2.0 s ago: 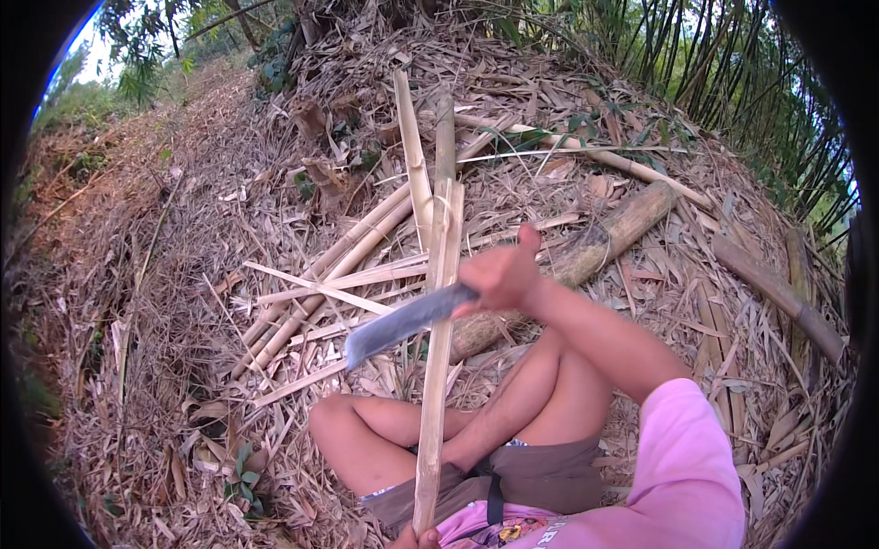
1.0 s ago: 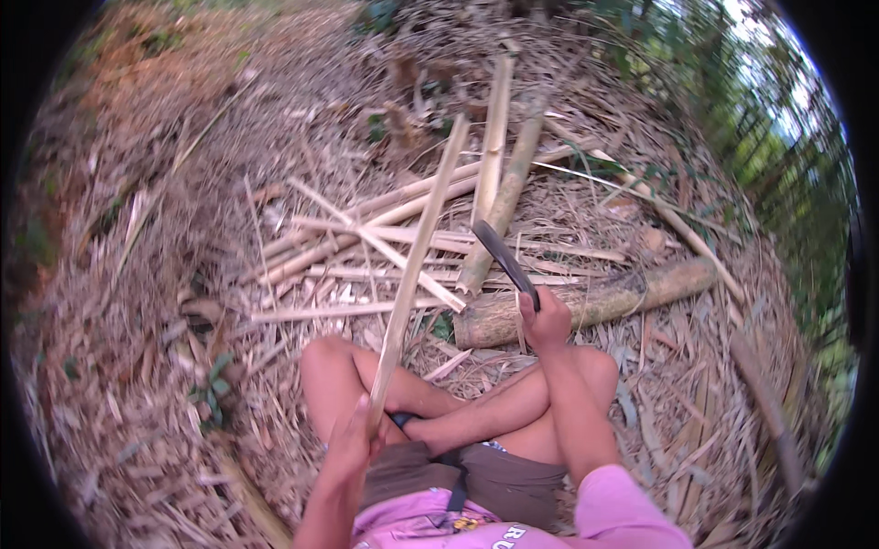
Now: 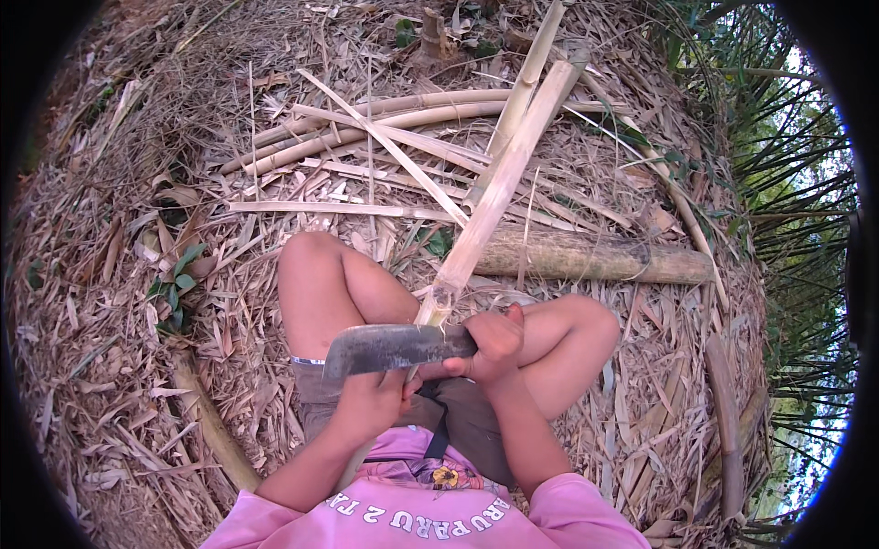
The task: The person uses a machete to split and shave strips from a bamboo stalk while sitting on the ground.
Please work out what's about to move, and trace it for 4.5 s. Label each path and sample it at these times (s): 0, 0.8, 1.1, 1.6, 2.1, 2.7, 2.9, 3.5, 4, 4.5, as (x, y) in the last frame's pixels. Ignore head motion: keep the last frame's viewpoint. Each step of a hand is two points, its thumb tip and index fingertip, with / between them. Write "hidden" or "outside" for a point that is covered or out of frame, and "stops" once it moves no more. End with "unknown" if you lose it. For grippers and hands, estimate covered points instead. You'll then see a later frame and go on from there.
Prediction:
machete: (423, 343) (429, 325) (421, 329) (457, 306) (413, 269) (404, 263) (407, 232) (392, 110) (394, 70) (403, 49)
long flat bamboo strip: (442, 295) (430, 287) (438, 286) (447, 271) (397, 244) (389, 230) (385, 223) (347, 141) (326, 79) (327, 51)
left hand: (406, 356)/(419, 366) (396, 340)/(411, 361) (402, 342)/(412, 363) (404, 325)/(414, 350) (376, 271)/(386, 294) (351, 288)/(336, 271) (288, 340)/(276, 314) (279, 235)/(204, 151) (231, 73)/(285, 86) (212, 31)/(264, 44)
right hand: (436, 367)/(469, 334) (439, 342)/(481, 311) (430, 352)/(481, 324) (466, 327)/(512, 306) (407, 299)/(417, 307) (367, 289)/(368, 282) (374, 243)/(378, 259) (369, 115)/(364, 131) (372, 72)/(363, 92) (383, 47)/(371, 73)

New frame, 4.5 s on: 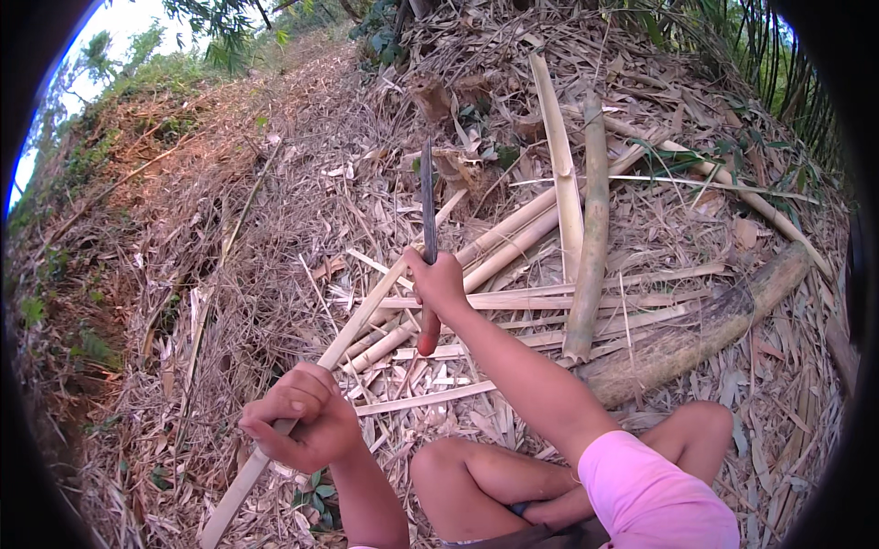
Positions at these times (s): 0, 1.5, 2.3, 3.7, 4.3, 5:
machete: (430, 236) (481, 229) (595, 419) (542, 529) (540, 504) (533, 513)
long flat bamboo strip: (357, 320) (329, 332) (408, 403) (581, 471) (569, 460) (585, 450)
left hand: (242, 430)/(297, 417) (224, 401)/(270, 416) (257, 504)/(282, 512) (568, 534)/(567, 529) (553, 526)/(563, 516) (557, 531)/(561, 531)
right hand: (410, 247)/(414, 275) (490, 235)/(504, 251) (564, 453)/(559, 447) (557, 547)/(590, 513) (563, 523)/(614, 494) (567, 505)/(607, 479)

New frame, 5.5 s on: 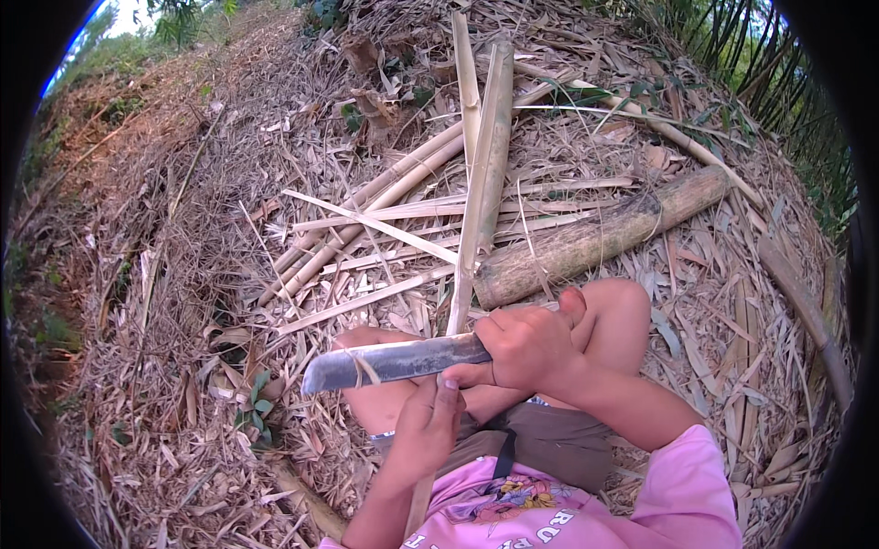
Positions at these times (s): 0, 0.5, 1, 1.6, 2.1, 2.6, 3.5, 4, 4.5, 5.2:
machete: (433, 357) (444, 312) (438, 346) (440, 370) (458, 247) (485, 295) (497, 319) (484, 361) (454, 384) (491, 322)
long flat bamboo strip: (463, 288) (460, 289) (450, 281) (457, 313) (429, 271) (466, 296) (472, 337) (482, 318) (481, 317) (474, 304)
left hand: (448, 378)/(464, 390) (454, 398)/(460, 401) (442, 389)/(455, 397) (447, 395)/(459, 407) (423, 390)/(447, 396) (433, 419)/(424, 390) (390, 381)/(382, 337) (465, 377)/(474, 366) (464, 371)/(481, 368) (456, 383)/(469, 396)
right hand: (457, 358)/(505, 332) (472, 352)/(512, 325) (456, 366)/(499, 334) (459, 382)/(504, 348) (496, 258)/(525, 273) (452, 346)/(464, 355) (461, 364)/(457, 379) (485, 387)/(485, 374) (467, 403)/(520, 372) (510, 343)/(555, 323)

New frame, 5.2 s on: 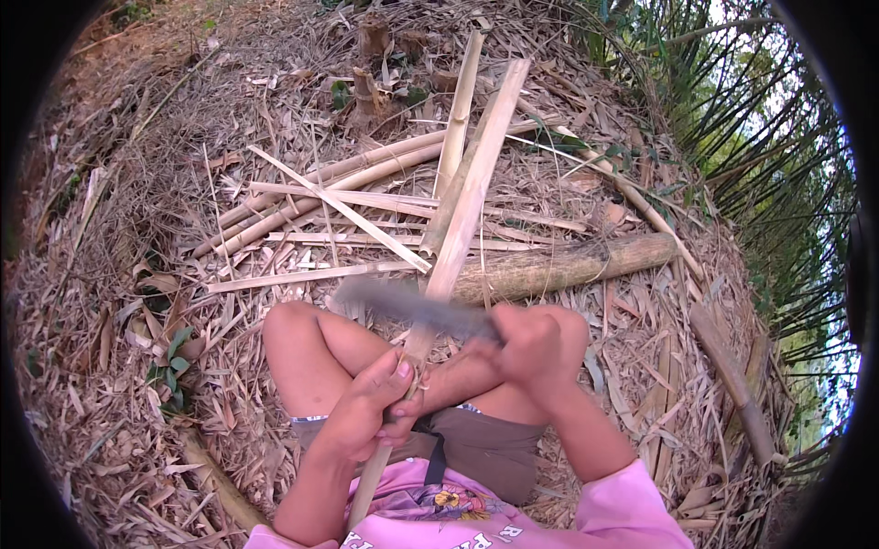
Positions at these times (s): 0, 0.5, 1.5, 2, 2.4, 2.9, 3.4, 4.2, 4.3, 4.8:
machete: (446, 317) (452, 301) (481, 268) (513, 243) (581, 178) (450, 311) (413, 347) (439, 334) (487, 255) (463, 268)
long flat bamboo strip: (437, 295) (437, 324) (450, 326) (465, 342) (478, 339) (442, 323) (439, 322) (448, 305) (448, 323) (439, 319)
left hand: (406, 369)/(416, 385) (414, 378)/(421, 404) (416, 410)/(419, 423) (419, 443)/(422, 447) (419, 456)/(420, 462) (403, 372)/(415, 387) (417, 385)/(425, 380) (409, 406)/(411, 383) (406, 425)/(412, 414) (390, 440)/(396, 424)
right hand: (464, 339)/(505, 330) (458, 340)/(503, 328) (497, 296)/(528, 297) (544, 250)/(557, 267) (588, 203)/(590, 231) (462, 330)/(498, 329) (433, 354)/(475, 340) (459, 333)/(495, 318) (492, 286)/(518, 293) (478, 306)/(507, 298)

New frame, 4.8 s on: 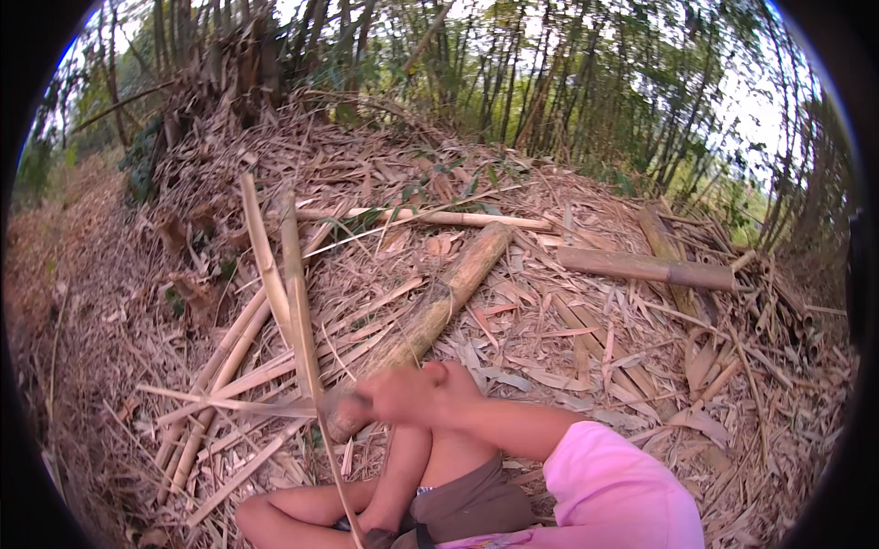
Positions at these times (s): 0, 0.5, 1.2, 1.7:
machete: (319, 406) (308, 426) (328, 439) (329, 447)
long flat bamboo strip: (331, 453) (321, 445) (337, 459) (339, 481)
left hand: outside/(368, 542) (374, 540)/(374, 528) outside/(371, 540) outside
right hand: (347, 426)/(371, 400) (332, 431)/(360, 405) (348, 420)/(372, 410) (343, 455)/(361, 418)

